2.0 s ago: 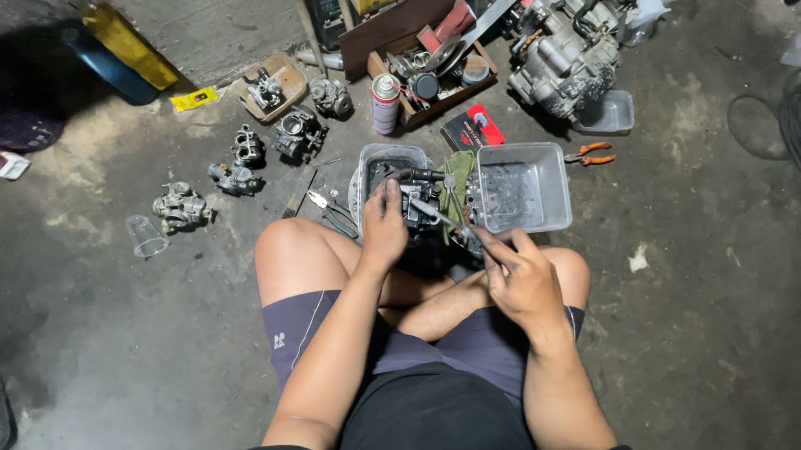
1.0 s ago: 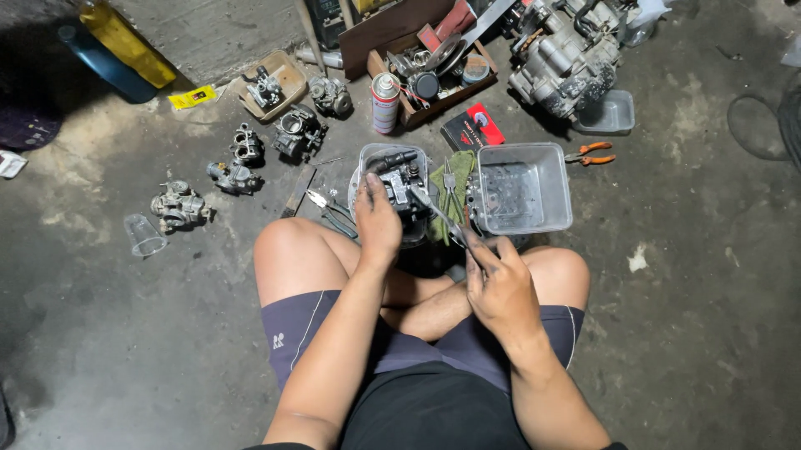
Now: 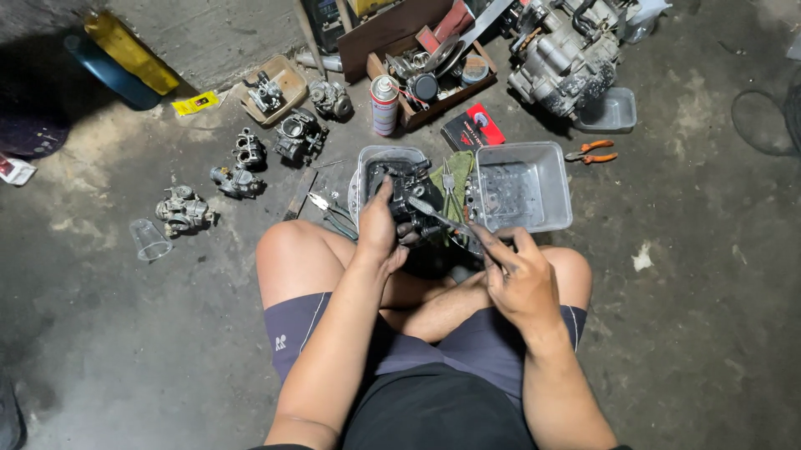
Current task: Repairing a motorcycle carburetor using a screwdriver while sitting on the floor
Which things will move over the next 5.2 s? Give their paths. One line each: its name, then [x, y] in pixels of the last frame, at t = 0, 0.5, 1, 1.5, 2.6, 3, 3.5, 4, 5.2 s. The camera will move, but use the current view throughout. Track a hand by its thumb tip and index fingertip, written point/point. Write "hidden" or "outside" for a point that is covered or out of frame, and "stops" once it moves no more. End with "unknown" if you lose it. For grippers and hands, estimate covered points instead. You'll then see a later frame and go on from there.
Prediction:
black carburetor: [413, 201] [411, 203] [411, 202] [405, 203] [398, 196] [402, 191] [402, 188] [407, 188] [407, 196]
gray toothbrush: [453, 224] [453, 227] [442, 229] [470, 217] [456, 229] [449, 223] [450, 223] [449, 231] [451, 235]
left hand: [389, 175]/[401, 193] [388, 178]/[401, 196] [388, 180]/[401, 197] [384, 179]/[395, 201] [374, 180]/[385, 201] [373, 174]/[391, 193] [373, 176]/[396, 184] [384, 168]/[417, 171] [387, 174]/[411, 175]
right hand: [487, 253]/[473, 230] [489, 253]/[473, 232] [477, 251]/[460, 234] [501, 243]/[489, 224] [483, 252]/[469, 238] [476, 248]/[465, 230] [480, 251]/[468, 230] [473, 253]/[458, 236] [472, 258]/[458, 234]

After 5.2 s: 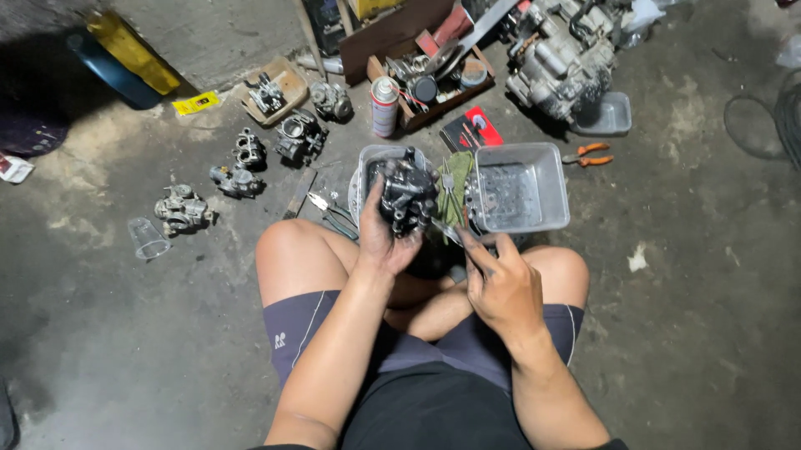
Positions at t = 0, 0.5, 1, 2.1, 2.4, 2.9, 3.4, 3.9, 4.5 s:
black carburetor: [407, 194] [406, 196] [411, 200] [409, 206] [419, 210] [429, 216] [427, 216] [420, 208] [426, 212]
gray toothbrush: [451, 233] [449, 227] [460, 224] [469, 224] [460, 225] [469, 211] [458, 215] [460, 221] [466, 219]
left hand: [388, 172]/[411, 174] [387, 172]/[409, 179] [392, 169]/[423, 186] [389, 195]/[414, 210] [406, 188]/[434, 205] [415, 191]/[440, 212] [400, 189]/[431, 210] [391, 180]/[427, 206] [399, 187]/[429, 208]
right hand: [471, 256]/[457, 232] [477, 257]/[463, 232] [493, 245]/[476, 229] [513, 246]/[495, 226] [506, 248]/[485, 226] [500, 231]/[487, 217] [488, 235]/[477, 222] [491, 243]/[478, 226] [505, 240]/[488, 222]

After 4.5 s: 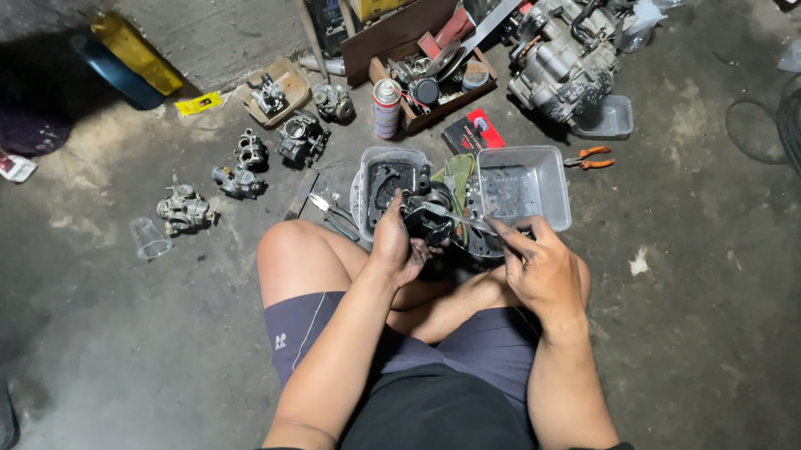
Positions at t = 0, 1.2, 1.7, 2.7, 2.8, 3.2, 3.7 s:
black carburetor: [428, 214] [398, 197] [399, 200] [383, 205] [376, 203] [356, 199] [384, 215]
gray toothbrush: [468, 221] [434, 222] [437, 226] [453, 222] [451, 223] [449, 213] [424, 217]
left hand: [401, 188]/[431, 209] [373, 171]/[411, 178] [371, 172]/[409, 173] [359, 187]/[401, 183] [355, 178]/[388, 175] [296, 172]/[356, 162] [382, 208]/[375, 172]
right hand: [507, 242]/[490, 224] [462, 241]/[450, 228] [470, 246]/[455, 232] [485, 244]/[472, 227] [482, 246]/[469, 229] [469, 242]/[464, 224] [426, 239]/[432, 219]

